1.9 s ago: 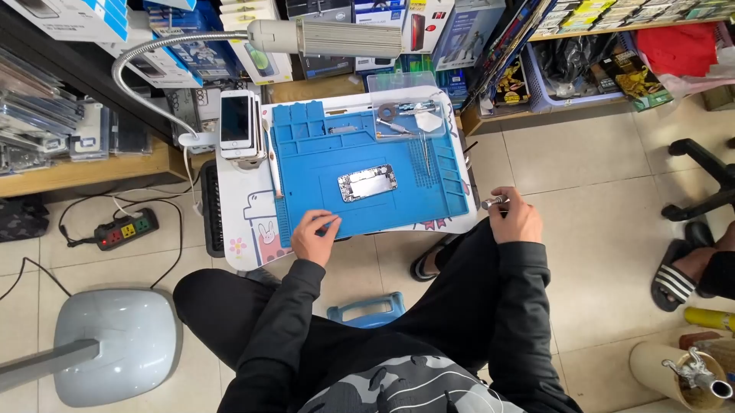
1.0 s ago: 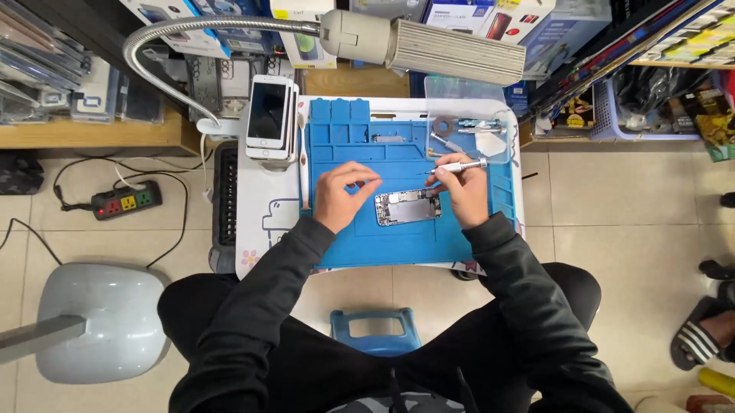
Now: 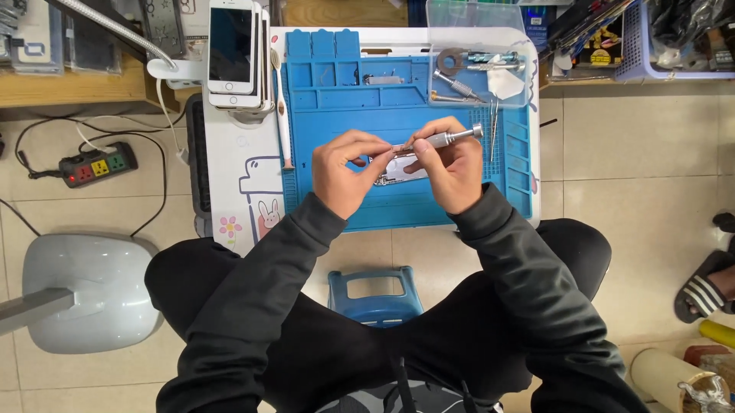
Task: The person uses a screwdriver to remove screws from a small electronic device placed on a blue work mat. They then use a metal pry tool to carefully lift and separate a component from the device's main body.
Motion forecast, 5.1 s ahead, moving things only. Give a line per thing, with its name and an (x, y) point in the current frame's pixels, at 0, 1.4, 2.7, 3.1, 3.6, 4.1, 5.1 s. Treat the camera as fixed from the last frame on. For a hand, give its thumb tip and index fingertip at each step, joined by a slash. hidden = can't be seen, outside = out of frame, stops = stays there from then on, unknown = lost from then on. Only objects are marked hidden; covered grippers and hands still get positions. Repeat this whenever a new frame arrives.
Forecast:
silver precision screwdriver: (443, 139) (438, 133) (439, 130) (438, 131) (439, 131) (457, 120) (444, 148)
left hand: (391, 152)/(394, 147) (391, 150)/(393, 142) (390, 151)/(387, 145) (388, 149)/(387, 145) (389, 149)/(388, 139) (378, 144)/(377, 142) (385, 182)/(380, 149)
right hand: (419, 140)/(418, 139) (415, 133)/(415, 132) (414, 130)/(415, 131) (415, 130)/(416, 131) (416, 131)/(415, 131) (435, 116)/(434, 118) (424, 150)/(424, 149)

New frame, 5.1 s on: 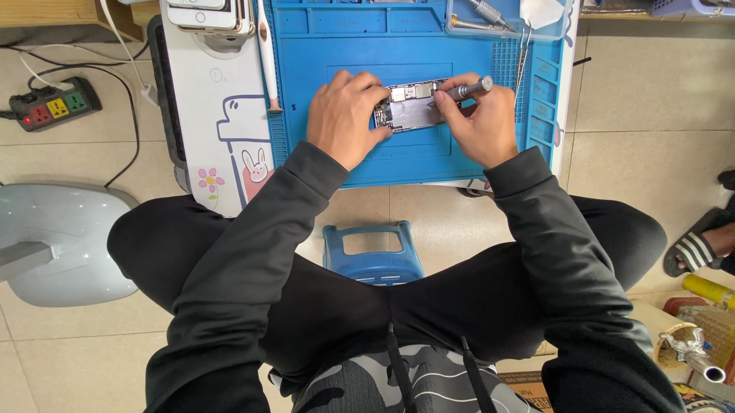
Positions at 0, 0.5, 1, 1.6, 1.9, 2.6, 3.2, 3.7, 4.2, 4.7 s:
silver precision screwdriver: (463, 91) (465, 90) (473, 79) (475, 72) (474, 72) (489, 68) (480, 73) (476, 74) (475, 74) (468, 70)
left hand: (390, 131)/(385, 91) (390, 131)/(385, 93) (411, 107)/(408, 90) (417, 95)/(418, 86) (412, 90)/(417, 85) (417, 96)/(423, 94) (410, 90)/(411, 80) (412, 92)/(412, 82) (411, 91)/(413, 82) (389, 93)/(388, 64)
right hand: (438, 93)/(439, 91) (441, 91)/(440, 93) (453, 79)/(451, 79) (454, 68)/(446, 71) (454, 69)/(446, 71) (465, 63)/(457, 62) (451, 69)/(450, 65) (445, 69)/(446, 65) (446, 72)/(446, 66) (440, 66)/(439, 65)

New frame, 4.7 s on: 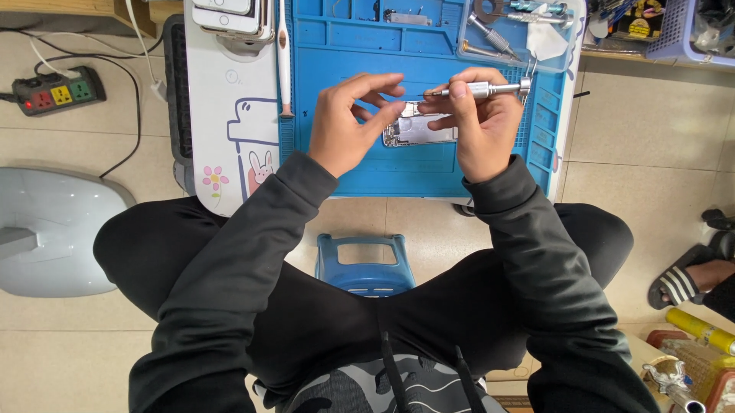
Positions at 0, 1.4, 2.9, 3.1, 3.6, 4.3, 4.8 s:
silver precision screwdriver: (480, 89) (438, 107) (420, 111) (422, 111) (424, 113) (419, 117) (419, 118)
left hand: (402, 106)/(403, 78) (373, 130)/(383, 113) (383, 118)/(382, 115) (388, 114)/(375, 119) (374, 107)/(382, 114) stops
right hand: (454, 83)/(452, 82) (412, 108)/(412, 112) (393, 114)/(396, 118) (398, 115)/(401, 111) (396, 117)/(398, 114) stops

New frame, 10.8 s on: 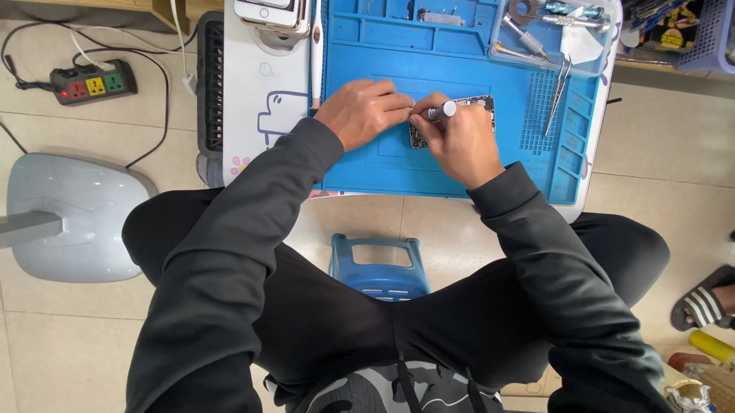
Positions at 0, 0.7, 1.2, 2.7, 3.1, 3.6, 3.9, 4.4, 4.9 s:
silver precision screwdriver: (439, 112) (497, 89) (535, 69) (526, 88) (549, 101) (552, 111) (544, 111) (554, 118) (530, 128)
left hand: (396, 101)/(404, 107) (395, 100)/(404, 111) (395, 145)/(390, 141) (440, 89)/(446, 90) (437, 87)/(455, 88) (452, 106)/(466, 112) (448, 102)/(459, 111) (441, 100)/(457, 100) (448, 106)/(467, 108)
right hand: (420, 116)/(417, 113) (466, 83)/(462, 88) (510, 71)/(514, 64) (498, 88)/(503, 79) (525, 94)/(515, 88) (522, 104)/(515, 95) (517, 106)/(509, 98) (526, 112)/(523, 101) (496, 118)/(501, 106)

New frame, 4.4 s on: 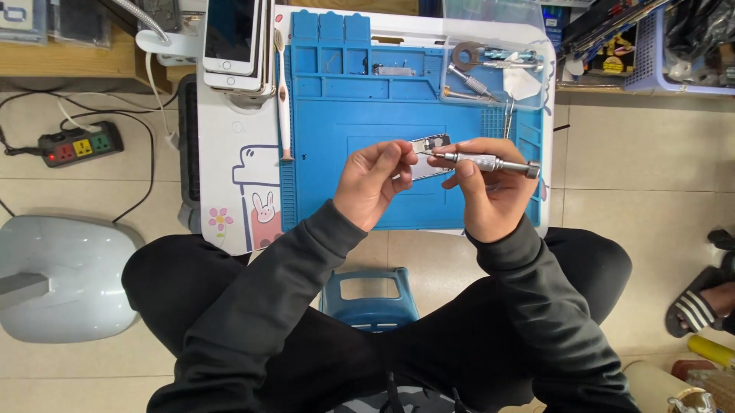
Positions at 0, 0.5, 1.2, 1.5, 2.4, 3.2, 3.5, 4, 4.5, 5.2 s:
silver precision screwdriver: (486, 163) (468, 172) (462, 169) (465, 164) (464, 152) (459, 148) (460, 147) (461, 145) (422, 155) (425, 159)
left hand: (395, 149)/(410, 147) (401, 153)/(420, 153) (401, 150)/(421, 149) (401, 147)/(424, 146) (397, 142)/(424, 140) (397, 140)/(419, 140) (397, 139)/(419, 141) (374, 136)/(381, 126) (372, 151)/(382, 152) (361, 137)/(357, 156)
right hand: (460, 160)/(459, 149) (437, 166)/(441, 154) (433, 162)/(435, 151) (436, 158)/(438, 147) (438, 146)/(439, 139) (434, 143)/(435, 136) (433, 143)/(434, 135) (437, 142)/(438, 135) (401, 155)/(400, 152) (403, 160)/(403, 157)

